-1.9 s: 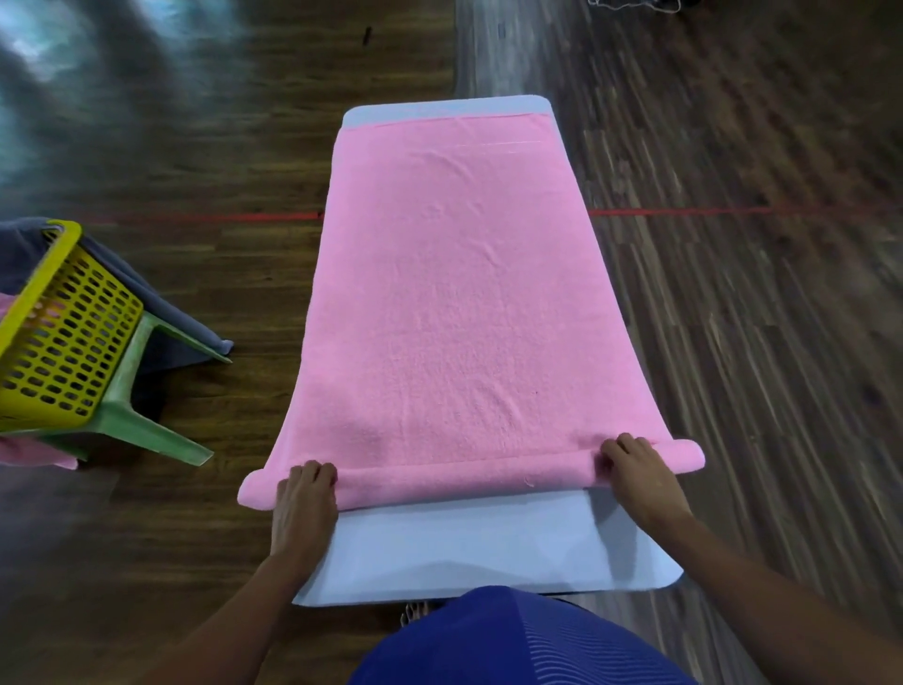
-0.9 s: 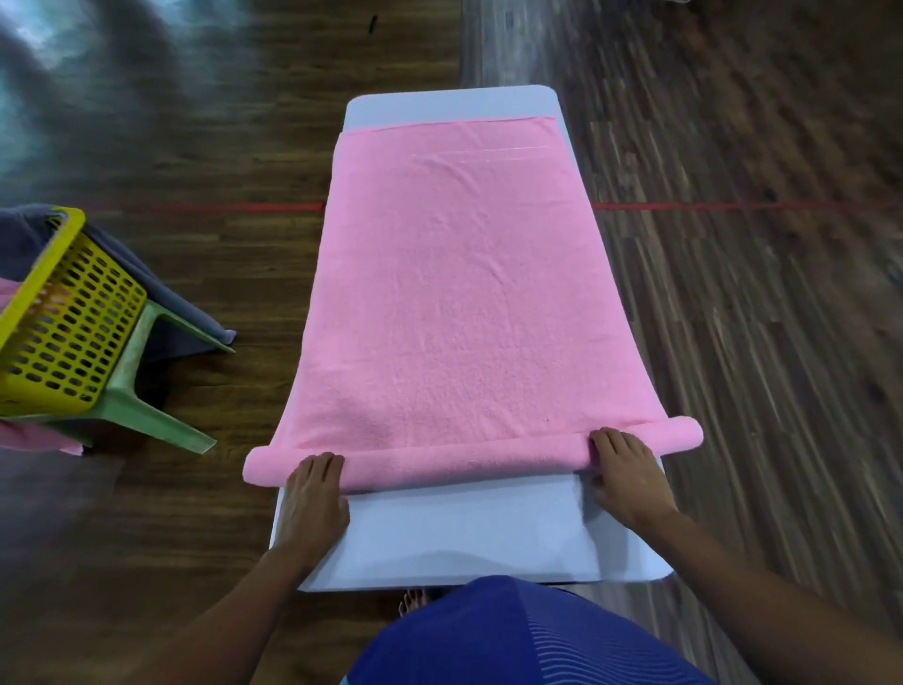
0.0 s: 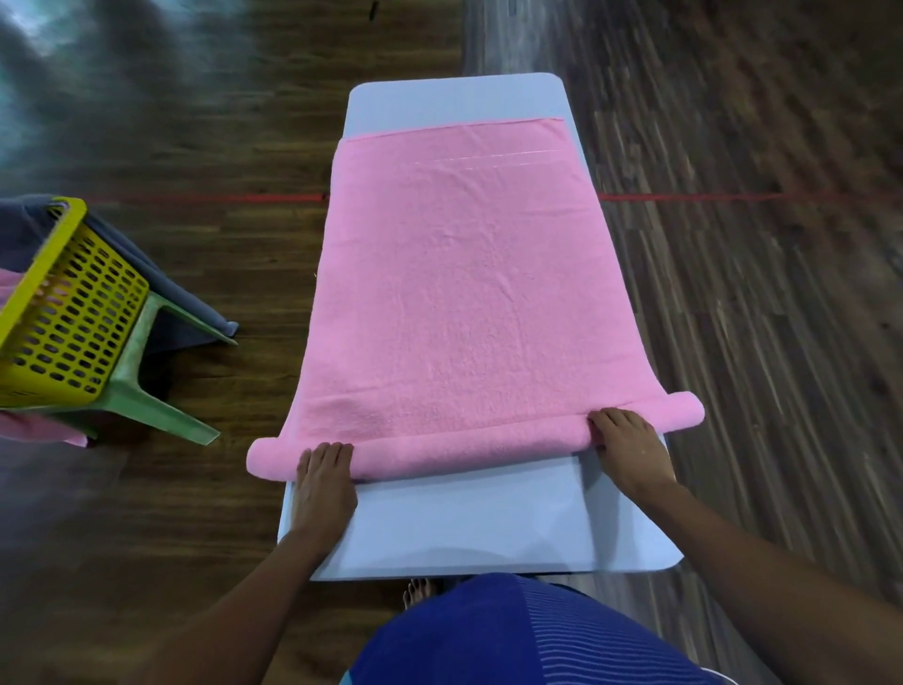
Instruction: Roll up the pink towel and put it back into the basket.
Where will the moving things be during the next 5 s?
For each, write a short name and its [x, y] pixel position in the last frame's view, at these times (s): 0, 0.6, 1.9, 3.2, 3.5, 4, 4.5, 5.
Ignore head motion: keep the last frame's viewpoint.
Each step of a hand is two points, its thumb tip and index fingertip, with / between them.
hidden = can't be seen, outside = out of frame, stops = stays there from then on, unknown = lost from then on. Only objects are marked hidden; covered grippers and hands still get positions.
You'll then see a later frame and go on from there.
pink towel: [468, 308] [468, 318] [466, 324] [468, 348] [467, 349] [466, 349] [466, 356] [466, 365]
left hand: [337, 495]/[346, 463] [339, 474]/[346, 460] [348, 445]/[348, 441] [335, 456]/[333, 447] [340, 490]/[340, 449] [334, 434]/[322, 415] [338, 462]/[337, 447] [354, 476]/[351, 435]
right hand: [608, 450]/[597, 427] [608, 438]/[604, 421] [596, 420]/[590, 416] [585, 459]/[588, 433] [594, 470]/[584, 439] [595, 429]/[596, 421] [587, 456]/[581, 433] [576, 463]/[581, 421]

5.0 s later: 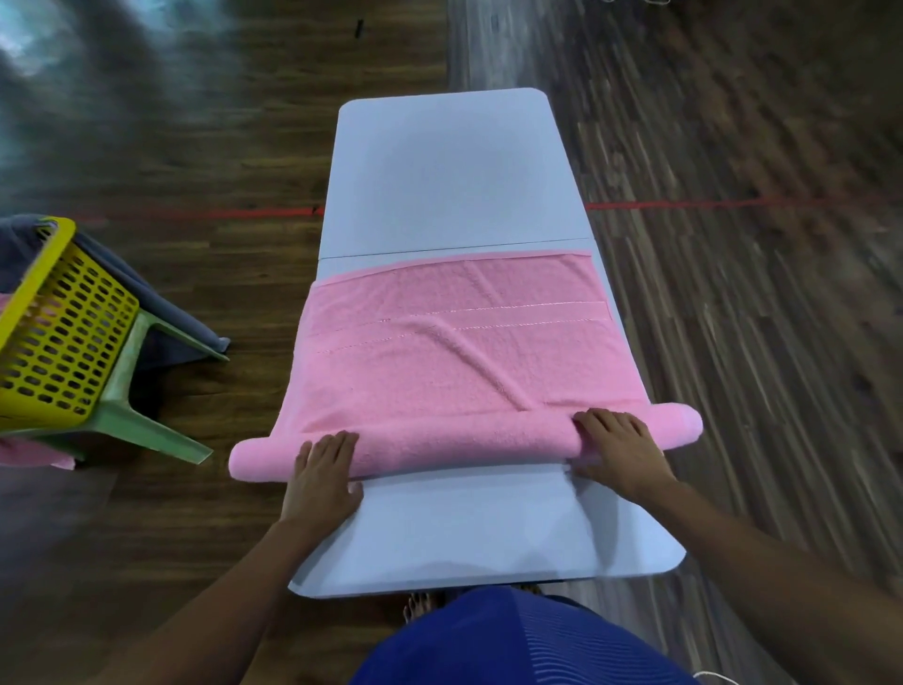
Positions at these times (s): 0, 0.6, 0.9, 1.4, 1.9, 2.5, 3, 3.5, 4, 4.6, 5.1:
pink towel: [463, 374] [465, 398] [463, 395] [462, 406] [463, 413] [464, 418] [461, 400] [459, 361] [464, 339] [471, 406] [469, 396]
left hand: [354, 490]/[349, 448] [345, 452]/[344, 444] [353, 488]/[351, 453] [346, 445]/[344, 435] [350, 462]/[346, 454] [348, 470]/[344, 441] [363, 447]/[350, 414] [352, 377]/[332, 357] [371, 365]/[347, 367] [452, 417]/[427, 417] [435, 439]/[433, 417]
right hand: [574, 468]/[578, 427] [598, 438]/[597, 436] [593, 462]/[584, 426] [595, 415]/[596, 411] [587, 442]/[585, 424] [601, 449]/[590, 410] [571, 427]/[581, 389] [561, 364]/[577, 341] [544, 355]/[572, 346] [491, 414]/[512, 408] [434, 401]/[518, 370]

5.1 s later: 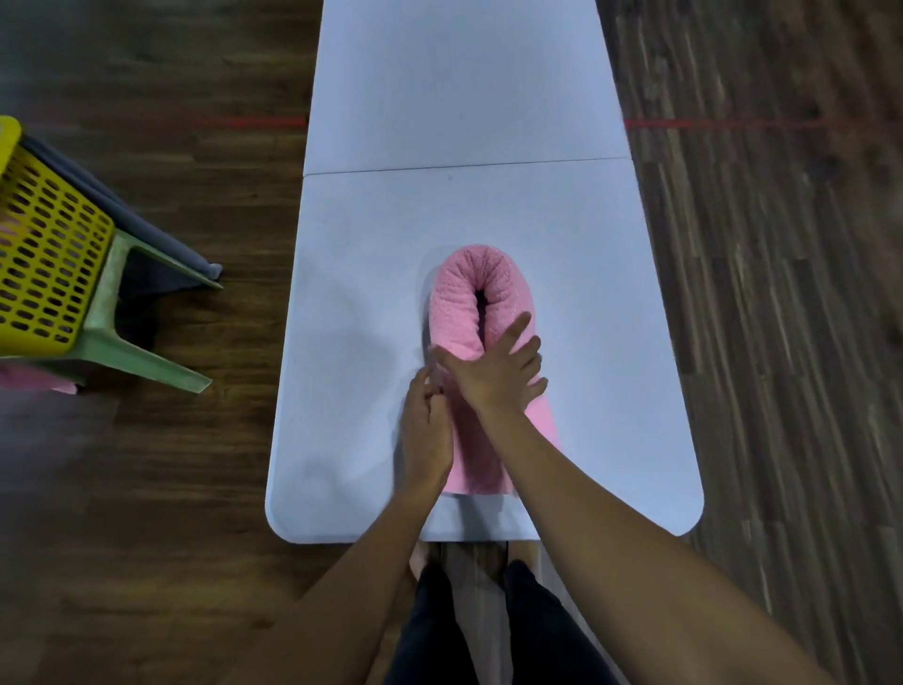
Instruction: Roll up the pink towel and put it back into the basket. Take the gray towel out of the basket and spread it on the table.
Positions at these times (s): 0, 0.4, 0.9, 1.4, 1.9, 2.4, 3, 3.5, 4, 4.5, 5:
pink towel: [473, 346] [463, 353] [232, 387] outside outside outside [32, 288] [42, 281] stops
pink towel: [31, 379] [31, 379] [31, 379] [31, 379] [31, 379] [31, 379] [31, 379] [31, 379] [31, 379] outside outside
left hand: [433, 391]/[431, 366] [375, 435]/[348, 405] [82, 464]/[65, 439] outside outside outside outside outside outside outside outside
right hand: [432, 350]/[531, 317] [442, 371]/[496, 310] [167, 405]/[202, 321] outside outside outside outside/[9, 250] outside outside outside outside

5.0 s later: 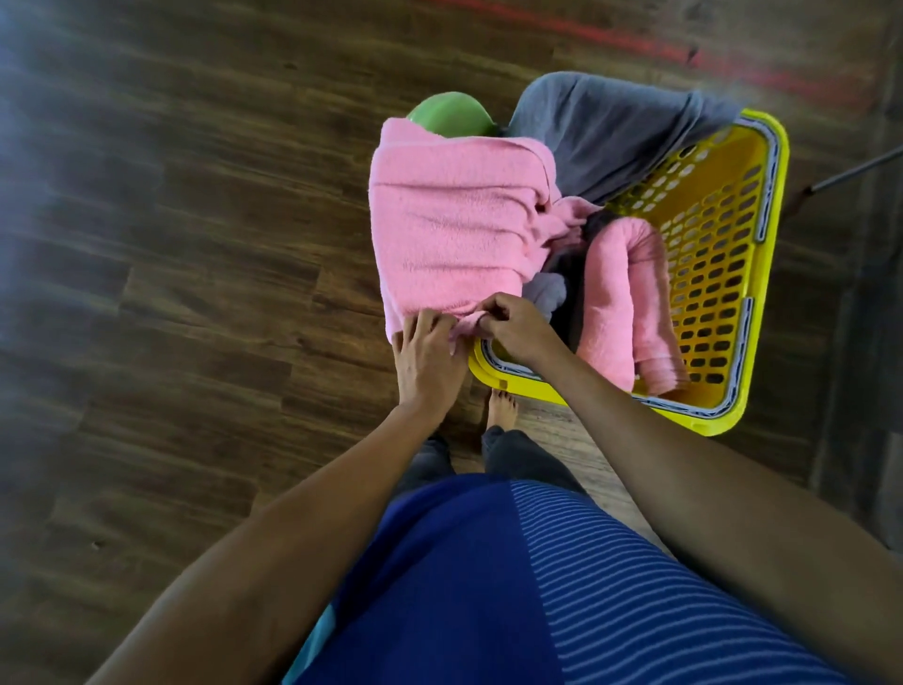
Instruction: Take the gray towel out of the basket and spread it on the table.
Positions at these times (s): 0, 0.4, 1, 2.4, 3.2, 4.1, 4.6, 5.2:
pink towel: [459, 226] [460, 230] [460, 228] [457, 273] [453, 283] [461, 253] [472, 242] [485, 225]
left hand: [460, 341]/[455, 330] [437, 317]/[444, 321] [422, 321]/[433, 302] [439, 160]/[440, 142] [454, 128]/[452, 144] [523, 33]/[520, 57] [553, 50]/[560, 31] outside
right hand: [479, 324]/[476, 319] [468, 315]/[465, 315] [474, 323]/[481, 332] [496, 249]/[489, 259] [501, 144]/[496, 128] [530, 55]/[542, 79] [603, 21]/[633, 41] [657, 97]/[686, 108]

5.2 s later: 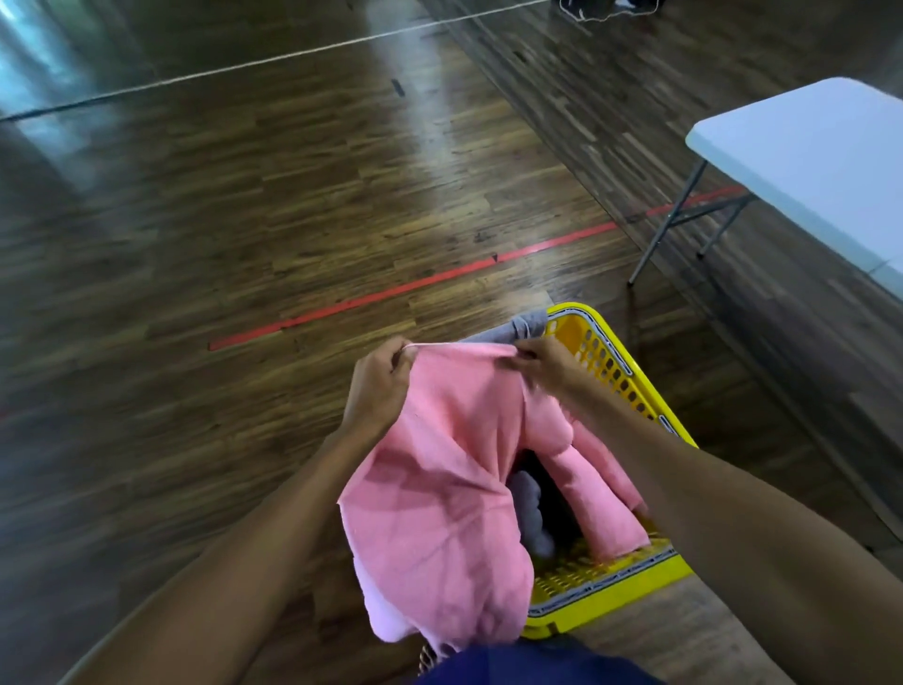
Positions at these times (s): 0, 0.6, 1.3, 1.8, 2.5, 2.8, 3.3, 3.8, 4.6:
pink towel: [444, 491] [434, 474] [407, 429] [408, 404] [391, 379] [371, 370] [371, 396] [357, 417] [339, 535]
left hand: [410, 350]/[413, 366] [372, 300]/[396, 292] [377, 254]/[374, 262] [337, 186]/[350, 199] [355, 221]/[355, 245] [231, 199]/[237, 221] [328, 219]/[319, 246] [319, 253]/[319, 220] [242, 360]/[243, 387]
right hand: [502, 367]/[524, 370] [462, 322]/[468, 324] [459, 279]/[471, 279] [398, 250]/[419, 272] [371, 211]/[393, 241] [415, 253]/[451, 276] [362, 239]/[400, 272] [340, 245]/[357, 270] [391, 387]/[410, 379]

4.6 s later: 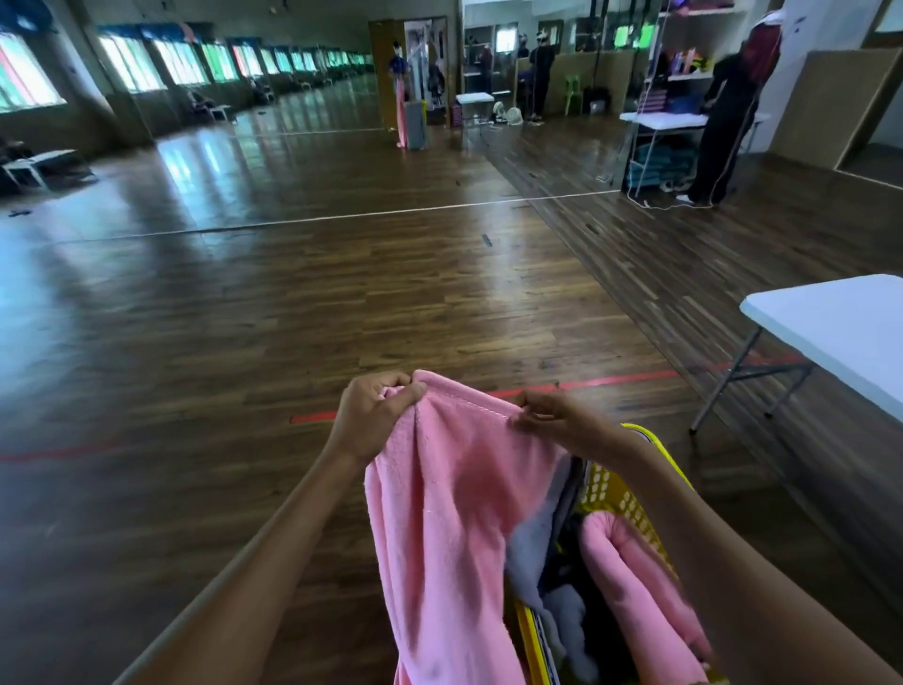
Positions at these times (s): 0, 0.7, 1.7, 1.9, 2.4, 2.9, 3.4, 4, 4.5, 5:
pink towel: [451, 523] outside outside outside outside [849, 209] [807, 202] [864, 233] outside outside
left hand: [422, 384]/[416, 402] [466, 640]/[450, 673] outside outside outside [832, 112]/[828, 132] [738, 144]/[730, 163] [746, 224]/[749, 240] [839, 335]/[842, 335] [859, 343]/[843, 351]
right hand: [502, 424]/[511, 426] [597, 561]/[631, 592] outside outside outside outside outside outside outside outside

